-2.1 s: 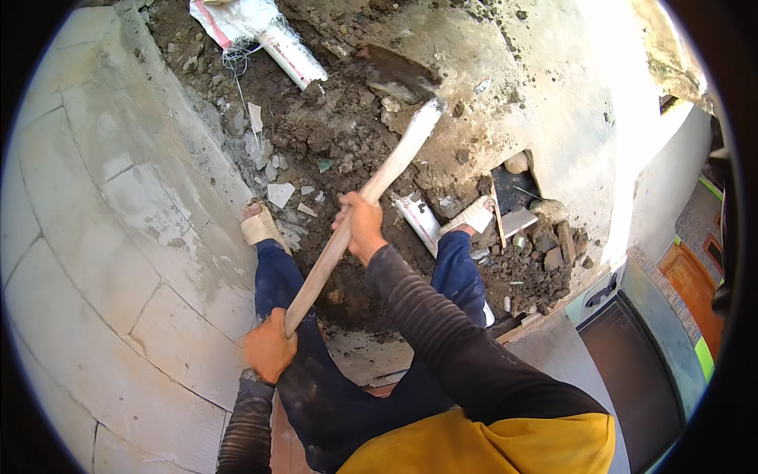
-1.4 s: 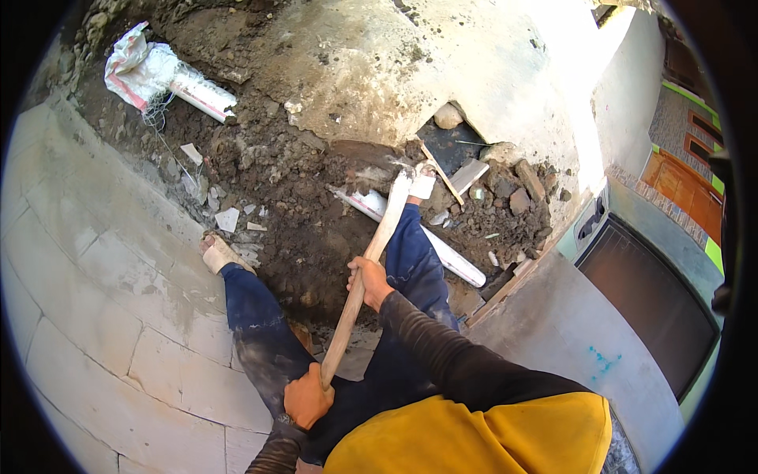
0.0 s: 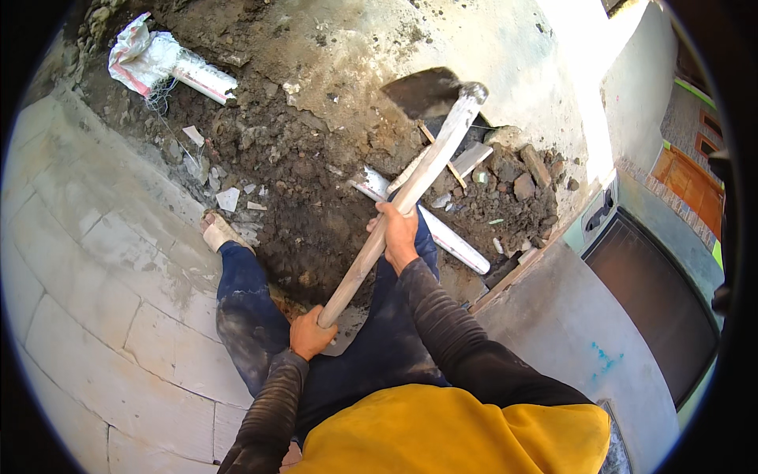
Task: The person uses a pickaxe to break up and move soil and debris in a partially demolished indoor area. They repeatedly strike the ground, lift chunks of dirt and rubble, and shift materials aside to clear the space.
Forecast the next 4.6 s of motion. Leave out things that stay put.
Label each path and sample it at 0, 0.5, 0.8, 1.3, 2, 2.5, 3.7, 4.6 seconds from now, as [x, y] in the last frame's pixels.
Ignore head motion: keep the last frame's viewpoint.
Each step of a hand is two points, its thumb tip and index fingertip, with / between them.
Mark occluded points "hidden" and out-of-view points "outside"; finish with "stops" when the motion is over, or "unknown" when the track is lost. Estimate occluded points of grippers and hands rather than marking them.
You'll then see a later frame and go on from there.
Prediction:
wooden-handled hoe: [415, 187] [419, 204] [392, 151] [386, 133] [354, 181] [347, 201] [321, 226] [458, 63]
left hand: [336, 323]/[328, 314] [329, 323]/[321, 315] [306, 280]/[300, 275] [294, 266]/[289, 260] [309, 329]/[304, 321] [305, 338]/[301, 330] [282, 370]/[269, 358] unknown
right hand: [380, 205]/[392, 200] [383, 219]/[389, 222] [362, 160]/[372, 163] [350, 142]/[365, 143] [323, 205]/[333, 205] [322, 215]/[329, 217] [312, 230]/[315, 232] [461, 104]/[469, 103]

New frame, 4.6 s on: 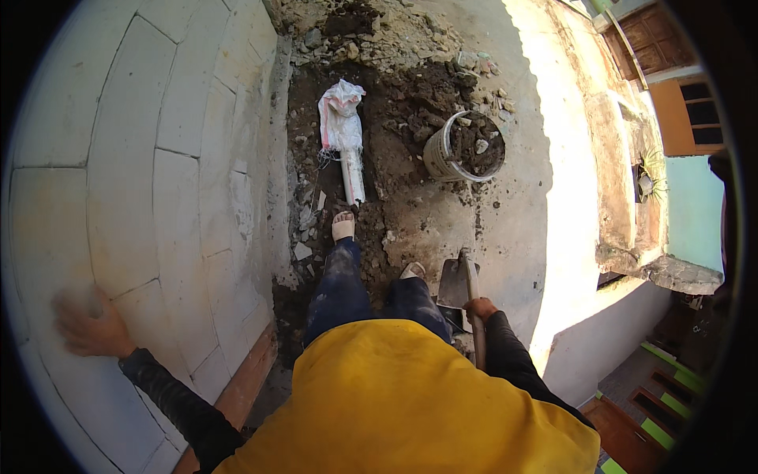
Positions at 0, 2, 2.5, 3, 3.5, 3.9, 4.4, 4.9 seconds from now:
wooden-handled hoe: [473, 290] [421, 181] [421, 174] [413, 180] [380, 217] [346, 271] [306, 366] [292, 362]
right hand: [462, 307]/[465, 308] [435, 200]/[437, 193] [440, 191]/[443, 183] [433, 189]/[439, 186] [399, 218]/[401, 209] [361, 269]/[358, 252] [316, 367]/[307, 357] [300, 353]/[295, 347]

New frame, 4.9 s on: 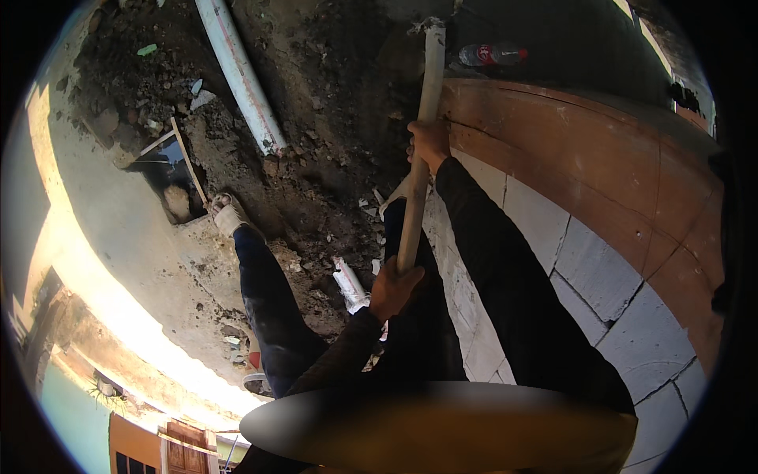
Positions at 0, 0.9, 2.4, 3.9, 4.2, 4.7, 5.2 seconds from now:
wooden-handled hoe: [428, 113] [396, 47] [310, 108] [426, 119] [390, 162] [427, 146] [436, 164]
left hand: [422, 270]/[412, 270] [422, 143]/[420, 149] [348, 256]/[343, 259] [461, 264]/[449, 256] [430, 299]/[421, 294] [450, 299]/[437, 293] [449, 305]/[433, 298]
right hand: [408, 124]/[414, 127] [380, 48]/[392, 48] [301, 155]/[319, 133] [412, 146]/[423, 136] [385, 193]/[401, 180] [414, 193]/[425, 183] [421, 200]/[431, 194]

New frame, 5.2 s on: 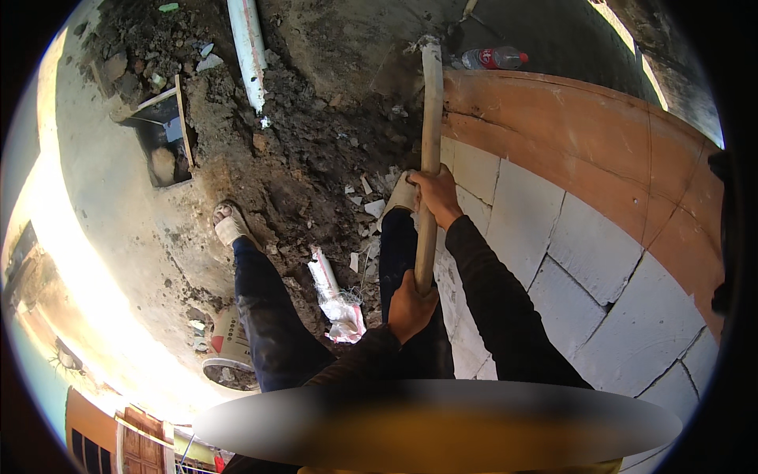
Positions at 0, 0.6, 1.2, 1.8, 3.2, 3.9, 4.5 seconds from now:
wooden-handled hoe: [431, 142] [428, 190] [453, 148] [428, 200] [412, 234] [443, 213] [389, 161]
left hand: [433, 290]/[417, 283] [443, 327]/[433, 322] [495, 277]/[480, 268] [420, 352]/[406, 338] [447, 359]/[434, 348] [473, 334]/[465, 325] [370, 291]/[362, 281]
right hand: [413, 176]/[423, 173] [414, 227]/[425, 219] [440, 172]/[446, 167] [405, 248]/[413, 243] [405, 269]/[414, 265] [436, 240]/[447, 234] [367, 191]/[378, 184]

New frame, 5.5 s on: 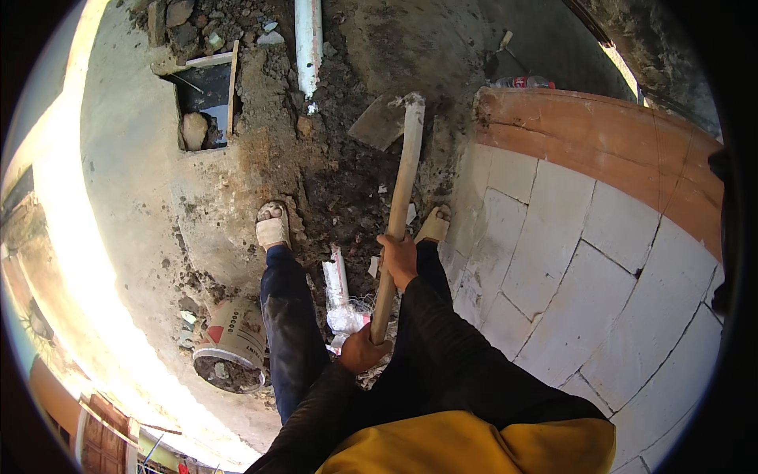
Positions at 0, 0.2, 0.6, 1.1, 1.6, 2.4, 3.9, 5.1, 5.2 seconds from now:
wooden-handled hoe: [403, 192] [465, 185] [505, 192] [489, 217] [469, 229] [466, 138] [452, 106] outside outside
left hand: [390, 346]/[376, 331] [300, 299]/[296, 286] [208, 349]/[211, 348] [149, 317]/[153, 311] [146, 319]/[148, 312] [161, 238]/[167, 239] [79, 68]/[84, 81] unknown
right hand: [381, 236]/[388, 237] [444, 203]/[449, 209] [492, 212]/[494, 215] [479, 247]/[481, 248] [459, 263]/[465, 270] [473, 182]/[475, 184] [426, 124]/[432, 126] outside outside

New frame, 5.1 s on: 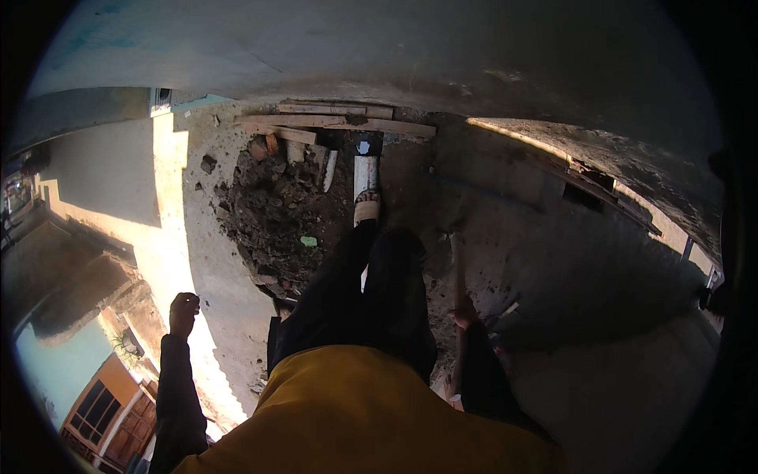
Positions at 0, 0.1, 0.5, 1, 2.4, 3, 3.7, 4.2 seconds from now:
wooden-handled hoe: [459, 290] [460, 288] [469, 292] [479, 267] [495, 231] [494, 225] [482, 220] [484, 229]
left hand: [199, 300]/[200, 301] [219, 301]/[219, 301] [320, 310]/[314, 304] [306, 362]/[305, 363] [345, 366]/[350, 372] [353, 366]/[358, 373] [360, 350]/[363, 357] [348, 346]/[354, 352]
right hand: [448, 309]/[459, 295] [448, 315]/[460, 303] [464, 329]/[470, 325] [492, 293]/[488, 297] [501, 251]/[511, 250] [500, 246]/[513, 235] [488, 242]/[494, 225] [490, 256]/[494, 227]

